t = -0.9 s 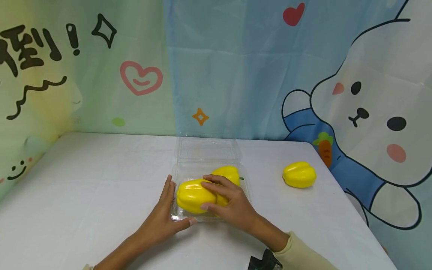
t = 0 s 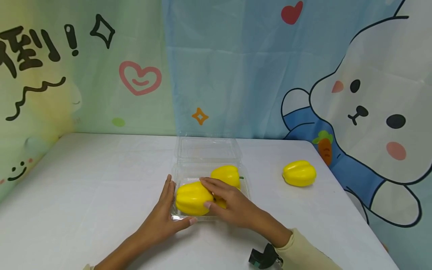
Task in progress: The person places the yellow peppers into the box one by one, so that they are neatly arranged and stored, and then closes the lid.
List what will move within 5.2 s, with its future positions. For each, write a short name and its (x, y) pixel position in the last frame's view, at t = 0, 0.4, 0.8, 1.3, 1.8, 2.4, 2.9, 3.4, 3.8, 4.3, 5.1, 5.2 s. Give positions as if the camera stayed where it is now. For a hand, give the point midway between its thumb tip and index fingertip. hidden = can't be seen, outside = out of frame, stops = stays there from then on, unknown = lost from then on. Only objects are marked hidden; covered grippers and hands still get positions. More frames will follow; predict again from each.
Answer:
right hand: (208, 191) (206, 196) (206, 196) (206, 197) (206, 197) (207, 195) (208, 194) (221, 181) (232, 171) (239, 168) (256, 160) (257, 161)

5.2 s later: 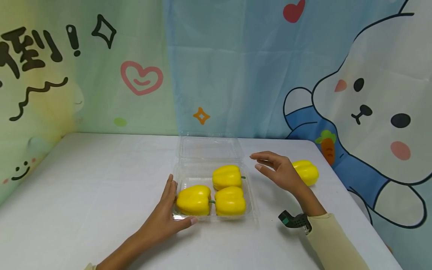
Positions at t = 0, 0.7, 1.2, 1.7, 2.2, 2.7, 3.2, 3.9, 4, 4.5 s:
yellow bell pepper: (304, 173) (304, 173) (304, 173) (304, 173) (301, 173) (301, 173) (297, 169) (282, 163) (279, 164) (268, 161)
right hand: (258, 161) (277, 154) (290, 151) (303, 154) (303, 163) (304, 163) (300, 160) (287, 155) (283, 156) (273, 154)

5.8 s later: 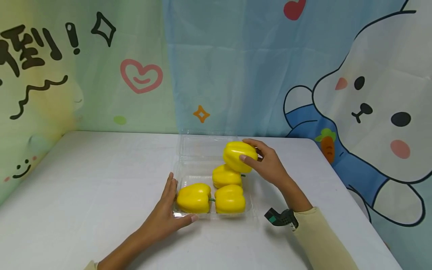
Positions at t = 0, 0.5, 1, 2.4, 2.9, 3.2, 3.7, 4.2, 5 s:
yellow bell pepper: (240, 157) (230, 156) (216, 157) (200, 168) (200, 170) (200, 170) (199, 172) stops
right hand: (246, 147) (236, 147) (223, 147) (205, 161) (207, 159) (209, 161) stops

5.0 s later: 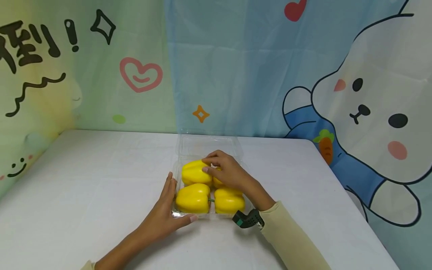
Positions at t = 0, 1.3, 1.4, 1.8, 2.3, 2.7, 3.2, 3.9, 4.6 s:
right hand: (209, 163) (212, 162) (214, 160) (227, 150) (240, 145) (246, 146) (247, 148) (244, 152) (246, 148)

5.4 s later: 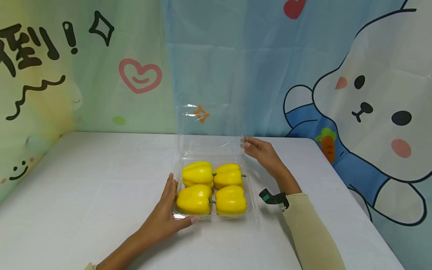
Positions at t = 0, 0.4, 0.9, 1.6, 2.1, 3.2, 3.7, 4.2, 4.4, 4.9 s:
right hand: (249, 140) (251, 135) (255, 128) (258, 125) (260, 127) (260, 137) (260, 149) (260, 168) (259, 174) (258, 185)

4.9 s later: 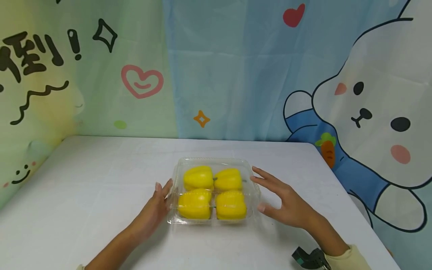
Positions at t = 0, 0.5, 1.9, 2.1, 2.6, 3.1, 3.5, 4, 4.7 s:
left hand: (175, 178) (181, 187) (181, 199) (182, 207) (182, 214) (180, 215) stops
right hand: (258, 190) (252, 198) stops

